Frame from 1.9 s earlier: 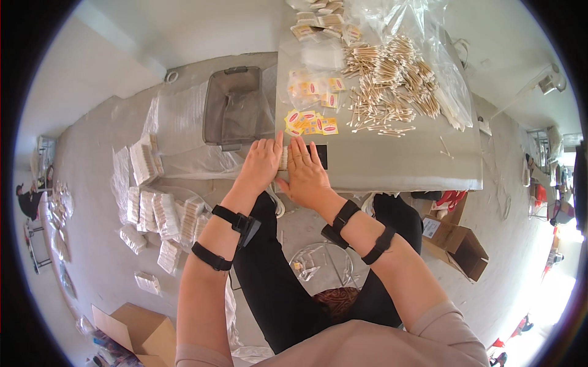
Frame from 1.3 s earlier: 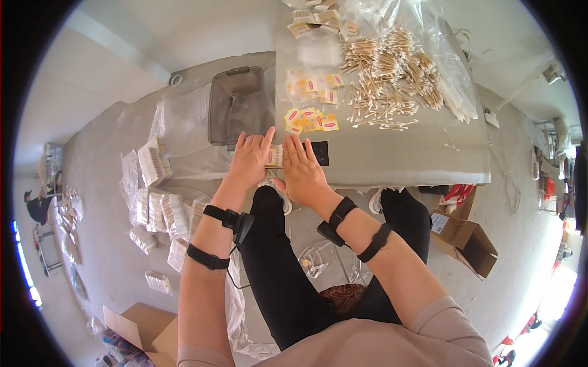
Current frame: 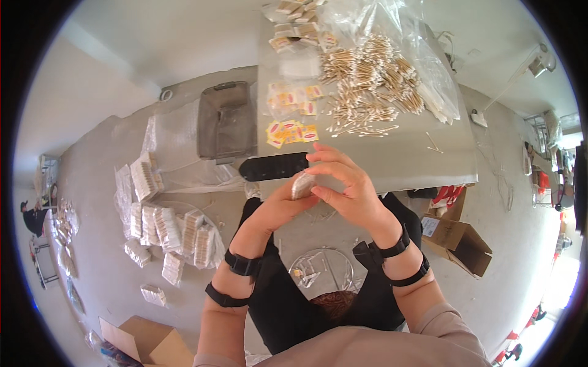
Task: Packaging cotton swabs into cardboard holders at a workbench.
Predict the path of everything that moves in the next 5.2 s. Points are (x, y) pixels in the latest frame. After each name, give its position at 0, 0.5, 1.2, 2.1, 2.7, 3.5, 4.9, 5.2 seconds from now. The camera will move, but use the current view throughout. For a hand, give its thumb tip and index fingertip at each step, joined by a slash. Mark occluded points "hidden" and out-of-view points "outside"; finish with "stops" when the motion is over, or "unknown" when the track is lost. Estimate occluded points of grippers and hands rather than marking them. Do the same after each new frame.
clear packet of cotton swabs with yellow label: (302, 185) (333, 166) (332, 159) (336, 149) (335, 151) (334, 154) (337, 148) (339, 150)
left hand: (312, 199)/(317, 170) (349, 176)/(355, 160) (343, 175)/(347, 172) (338, 148)/(338, 140) (334, 150)/(328, 150) (337, 155)/(327, 152) (326, 151)/(323, 148) (337, 153)/(335, 145)
right hand: (313, 191)/(309, 176) (336, 159)/(340, 155) (346, 145)/(348, 142) (344, 144)/(345, 139) (341, 148)/(350, 149) (343, 149)/(347, 149) (347, 143)/(349, 143) (350, 142)/(351, 141)

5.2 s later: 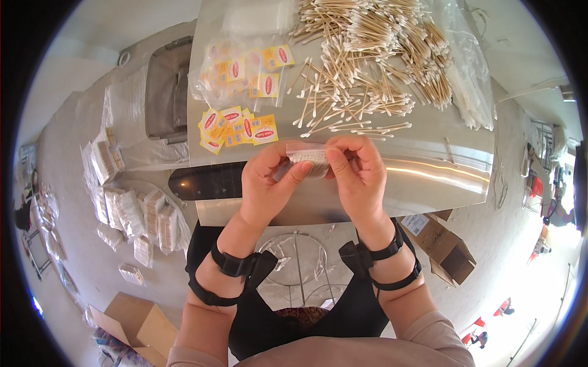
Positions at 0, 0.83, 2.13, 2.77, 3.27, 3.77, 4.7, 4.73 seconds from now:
clear packet of cotton swabs with yellow label: (309, 161) (305, 176) (297, 177) (313, 180) (324, 167) (335, 152) (339, 145) (339, 145)
left hand: (306, 164)/(304, 148) (290, 145)/(293, 146) (303, 160)/(299, 156) (313, 164)/(311, 157) (320, 185)/(318, 159) (322, 179)/(310, 127) (313, 167)/(303, 137) (313, 166)/(303, 137)
right hand: (328, 150)/(331, 148) (321, 150)/(321, 154) (315, 159)/(318, 159) (321, 155)/(328, 162) (344, 135)/(344, 145) (365, 121)/(356, 128) (372, 126)/(368, 126) (373, 126)/(368, 126)

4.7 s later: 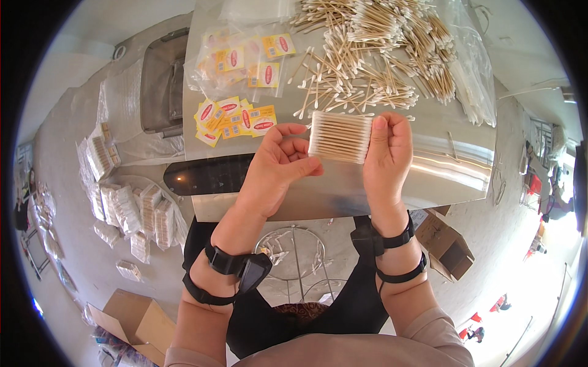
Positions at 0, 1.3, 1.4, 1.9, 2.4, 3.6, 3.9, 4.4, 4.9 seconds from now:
clear packet of cotton swabs with yellow label: (341, 138) (332, 133) (330, 133) (330, 138) (334, 138) (317, 149) (320, 151) (321, 156) (312, 148)
left hand: (313, 158)/(303, 129) (310, 156)/(290, 128) (309, 157)/(294, 126) (304, 158)/(312, 142) (309, 159)/(309, 147) (304, 142)/(298, 123) (313, 152)/(308, 134) (313, 153)/(310, 142) (309, 155)/(304, 136)
right hand: (377, 119)/(372, 119) (362, 113)/(357, 117) (359, 114)/(356, 118) (353, 117)/(350, 125) (358, 114)/(355, 121) (347, 122)/(347, 128) (350, 125)/(348, 129) (349, 129)/(348, 134) (346, 136)/(344, 131)

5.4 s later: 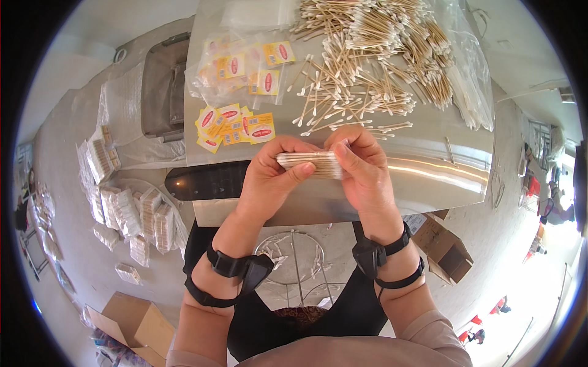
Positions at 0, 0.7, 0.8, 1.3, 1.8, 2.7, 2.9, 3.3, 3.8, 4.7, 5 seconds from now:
clear packet of cotton swabs with yellow label: (311, 164) (326, 163) (320, 159) (317, 155) (300, 161) outside outside outside outside hidden hidden
small empty clear plastic bag: hidden hidden hidden hidden hidden hidden hidden hidden (269, 5) outside (348, 112)
left hand: (311, 168)/(307, 153) (312, 186)/(333, 179) (307, 164)/(316, 147) (308, 152)/(305, 136) (297, 153)/(295, 144) (242, 130)/(236, 119) (244, 123)/(242, 114) (248, 127)/(252, 110) (264, 47)/(266, 26) (243, 13)/(238, 13) (316, 142)/(334, 122)
right hand: (335, 147)/(337, 144) (341, 131)/(334, 143) (344, 133)/(339, 139) (345, 138)/(347, 144) (329, 144)/(330, 155) (286, 30)/(281, 31) (353, 149)/(347, 144) (340, 125)/(337, 120) (349, 126)/(347, 120) (338, 123)/(334, 117) (340, 119)/(322, 112)

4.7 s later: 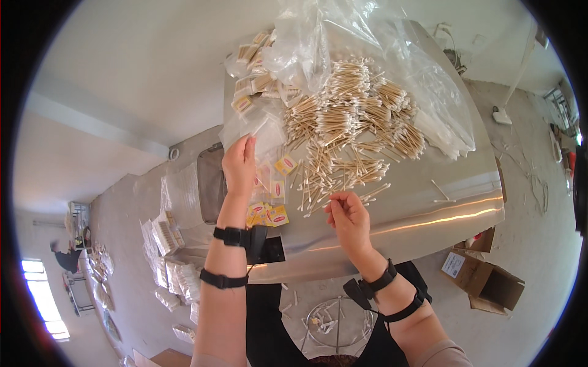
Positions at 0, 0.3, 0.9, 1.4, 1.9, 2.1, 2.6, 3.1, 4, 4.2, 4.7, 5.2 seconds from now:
small empty clear plastic bag: (248, 128) (326, 194) (336, 194) (331, 197) (329, 202) (308, 222) (303, 248) (306, 231) (290, 254) (269, 248) (227, 255) (226, 254)
left hand: (251, 138)/(250, 137) (315, 219)/(323, 203) (240, 142)/(238, 138) (240, 138)/(235, 129) (277, 161)/(271, 153) (311, 227)/(305, 229) (293, 243)/(291, 246) (309, 240)/(303, 240) (299, 254)/(291, 238) (279, 247)/(265, 236) (233, 261)/(226, 247) (239, 258)/(240, 242)
right hand: (332, 202)/(329, 198) (326, 200)/(316, 197) (337, 197)/(327, 199) (332, 200)/(323, 202) (328, 205)/(321, 201) (308, 228)/(307, 203) (307, 249)/(295, 231) (324, 233)/(313, 226) (299, 259)/(291, 252) (299, 253)/(291, 245) (314, 233)/(307, 228) (313, 232)/(306, 229)

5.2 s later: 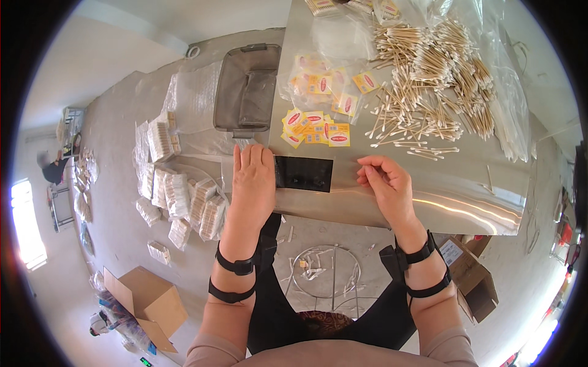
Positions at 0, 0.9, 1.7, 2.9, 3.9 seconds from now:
small empty clear plastic bag: (246, 167) (261, 169) stops
small bunch of wooden cotton swabs: (431, 152) (424, 152) (384, 167) (375, 173) (373, 170)
left hand: (259, 175)/(266, 157) (331, 170)/(341, 147) (361, 160)/(366, 151) (357, 171)/(358, 166) (359, 154)/(367, 142)
right hand: (367, 168)/(359, 162) (434, 158)/(440, 147) (406, 168)/(404, 157) (401, 163)/(401, 160) (391, 166)/(390, 162)

